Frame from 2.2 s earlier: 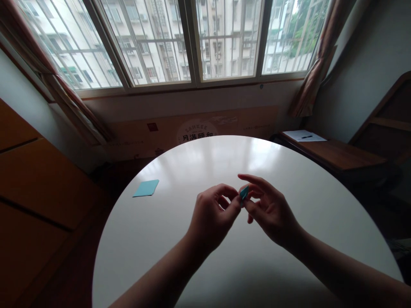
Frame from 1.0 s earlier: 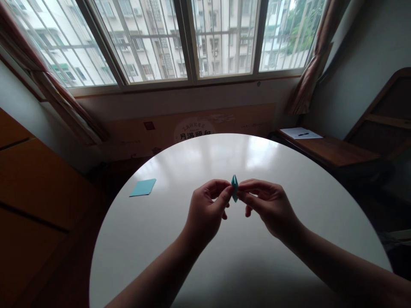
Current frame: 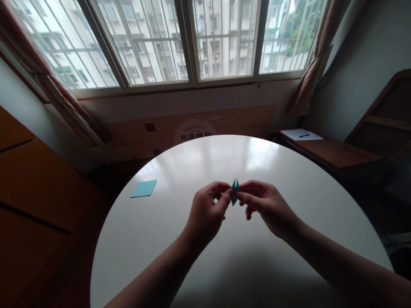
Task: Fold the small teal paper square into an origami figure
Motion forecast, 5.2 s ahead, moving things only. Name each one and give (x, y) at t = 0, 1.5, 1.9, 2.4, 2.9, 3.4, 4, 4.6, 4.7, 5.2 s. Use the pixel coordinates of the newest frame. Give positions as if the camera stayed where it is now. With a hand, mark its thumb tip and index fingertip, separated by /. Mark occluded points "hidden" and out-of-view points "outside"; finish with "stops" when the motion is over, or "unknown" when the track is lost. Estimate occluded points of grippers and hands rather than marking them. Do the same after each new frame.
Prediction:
folded teal origami paper: (234, 192) (235, 196) (236, 199) (233, 206) (234, 201) (236, 203) (234, 206) (233, 207) (233, 207) (237, 195)
left hand: (236, 191)/(236, 192) (238, 193)/(235, 194) (239, 192)/(236, 194) (223, 181)/(220, 184) (234, 192)/(231, 196) (235, 195)/(234, 200) (238, 199)/(234, 201) (235, 196)/(234, 198) (236, 194)/(235, 197) (239, 197)/(229, 194)
right hand: (236, 198)/(232, 191) (230, 203)/(229, 196) (231, 206)/(233, 206) (230, 210)/(233, 213) (230, 207)/(229, 206) (231, 203)/(228, 205) (229, 208)/(229, 210) (230, 206)/(226, 207) (230, 205)/(227, 208) (235, 194)/(234, 199)

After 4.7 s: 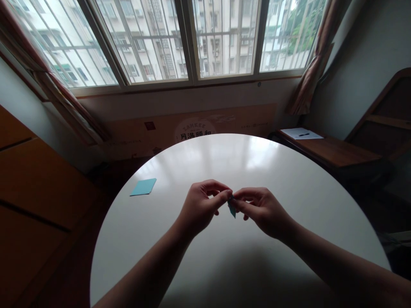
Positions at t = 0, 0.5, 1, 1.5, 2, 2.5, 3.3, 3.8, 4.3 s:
folded teal origami paper: (232, 205) (235, 193) (234, 189) (235, 192) (235, 193) (231, 191) (232, 193) (233, 193) (233, 188)
left hand: (235, 193)/(233, 195) (238, 195)/(228, 193) (234, 193)/(234, 193) (236, 196)/(237, 193) (233, 199)/(236, 196) (233, 193)/(232, 193) (238, 193)/(230, 180) (238, 192)/(235, 192) (235, 191)/(236, 192)
right hand: (229, 203)/(226, 206) (234, 192)/(233, 197) (237, 191)/(243, 188) (237, 192)/(235, 189) (237, 194)/(234, 189) (234, 199)/(230, 189) (235, 196)/(232, 191) (233, 198)/(230, 192) (231, 200)/(234, 195)

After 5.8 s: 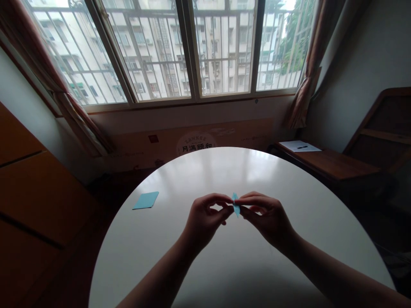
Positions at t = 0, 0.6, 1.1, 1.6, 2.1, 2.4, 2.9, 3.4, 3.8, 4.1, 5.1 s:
left hand: (235, 208)/(234, 205) (237, 205)/(230, 204) (237, 203)/(232, 200) (234, 205)/(235, 199) (235, 204)/(235, 201) (239, 203)/(238, 203) (236, 202)/(234, 207) (238, 204)/(238, 205) (237, 208)/(236, 205) (238, 208)/(236, 207) (231, 209)/(233, 214)
right hand: (237, 211)/(233, 204) (237, 209)/(239, 205) (234, 210)/(240, 198) (232, 212)/(231, 206) (233, 211)/(233, 209) (235, 207)/(236, 210) (233, 208)/(231, 207) (237, 203)/(235, 201) (239, 204)/(235, 202) (238, 207)/(235, 204) (236, 213)/(236, 208)

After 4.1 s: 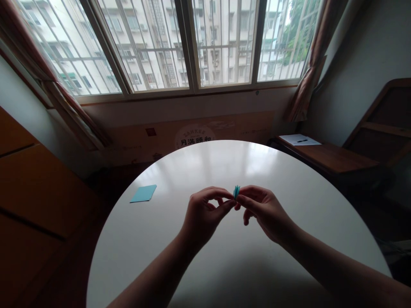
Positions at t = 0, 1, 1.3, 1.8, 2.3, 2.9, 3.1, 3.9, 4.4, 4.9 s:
folded teal origami paper: (236, 193) (236, 196) (238, 197) (240, 201) (237, 196) (240, 199) (237, 196) stops
left hand: (237, 202)/(234, 200) (230, 202)/(232, 208) (232, 204)/(232, 216) (234, 207)/(230, 211) (238, 202)/(226, 206) (234, 204)/(229, 205) (238, 202)/(235, 192) (234, 197)/(235, 193) (235, 198)/(235, 200) (234, 198)/(235, 201)
right hand: (236, 201)/(234, 198) (235, 207)/(235, 202) (235, 211)/(235, 197) (239, 213)/(241, 207) (238, 210)/(243, 198) (239, 208)/(240, 204) (237, 205)/(236, 200) (236, 203)/(250, 201) (234, 206)/(244, 202) (234, 206)/(241, 202)

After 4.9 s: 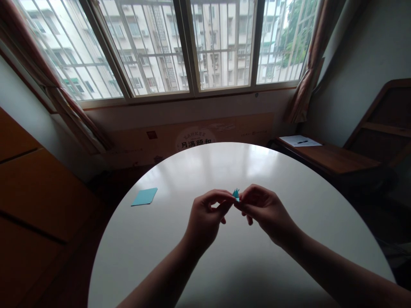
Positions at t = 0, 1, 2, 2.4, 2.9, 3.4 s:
right hand: (234, 208)/(241, 204) (234, 207)/(240, 202) (234, 203)/(233, 196) (236, 200)/(233, 194) (234, 205)/(233, 192) (234, 204)/(233, 189)

